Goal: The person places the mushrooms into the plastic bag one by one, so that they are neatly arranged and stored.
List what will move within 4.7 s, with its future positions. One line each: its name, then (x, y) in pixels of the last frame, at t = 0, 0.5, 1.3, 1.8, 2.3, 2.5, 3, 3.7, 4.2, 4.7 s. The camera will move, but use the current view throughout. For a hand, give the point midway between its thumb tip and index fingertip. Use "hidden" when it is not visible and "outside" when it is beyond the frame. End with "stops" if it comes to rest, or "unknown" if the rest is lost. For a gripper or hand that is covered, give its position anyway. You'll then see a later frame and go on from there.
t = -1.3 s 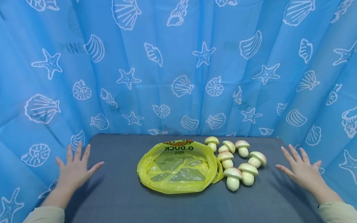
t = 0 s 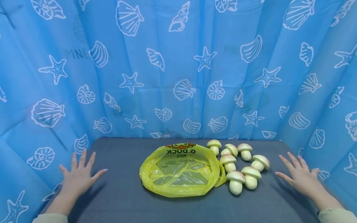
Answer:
right hand: (281, 161) (280, 161) (274, 161) (269, 162) (260, 165) (258, 168) (252, 171) (249, 174) (249, 175) (253, 170)

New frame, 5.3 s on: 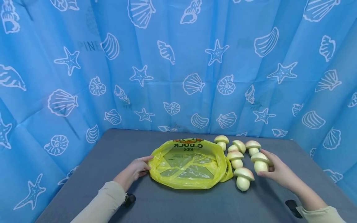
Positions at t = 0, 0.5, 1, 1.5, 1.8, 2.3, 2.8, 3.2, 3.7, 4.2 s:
cream toy mushroom: (261, 163) (249, 157) (238, 151) (227, 149) (221, 149) (209, 148) (199, 149) (194, 148) (186, 149) (182, 152)
right hand: (262, 161) (251, 155) (240, 149) (230, 147) (223, 147) (212, 147) (201, 148) (197, 147) (189, 148) (184, 151)

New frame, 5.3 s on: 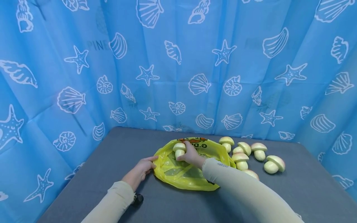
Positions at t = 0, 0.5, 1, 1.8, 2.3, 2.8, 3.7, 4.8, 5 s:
right hand: (183, 149) (184, 150) (183, 151) (184, 152) (186, 150) (194, 146) (216, 147) (243, 154) (246, 159)

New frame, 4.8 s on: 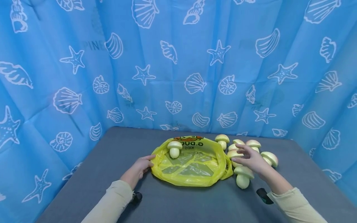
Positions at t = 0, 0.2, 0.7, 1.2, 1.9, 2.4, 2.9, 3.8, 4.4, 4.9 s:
cream toy mushroom: (243, 177) (243, 177) (243, 177) (243, 176) (243, 171) (240, 162) (236, 155) (226, 146) (216, 144) (208, 145)
right hand: (238, 151) (241, 156) (243, 165) (243, 167) (244, 163) (242, 155) (240, 149) (229, 141) (218, 139) (211, 141)

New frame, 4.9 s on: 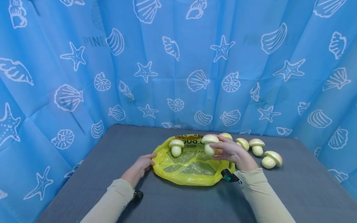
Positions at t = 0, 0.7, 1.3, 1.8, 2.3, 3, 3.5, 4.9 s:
cream toy mushroom: (210, 144) (200, 144) (196, 146) (194, 145) (191, 147) stops
right hand: (213, 140) (203, 141) (201, 144) (196, 146) (195, 147) (197, 147) (196, 149) (207, 146)

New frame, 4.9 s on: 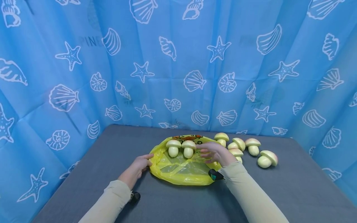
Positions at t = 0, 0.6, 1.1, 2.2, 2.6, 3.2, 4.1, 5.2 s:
right hand: (204, 146) (214, 142) (226, 141) (243, 143) (246, 142) (246, 145) (241, 148) (239, 149)

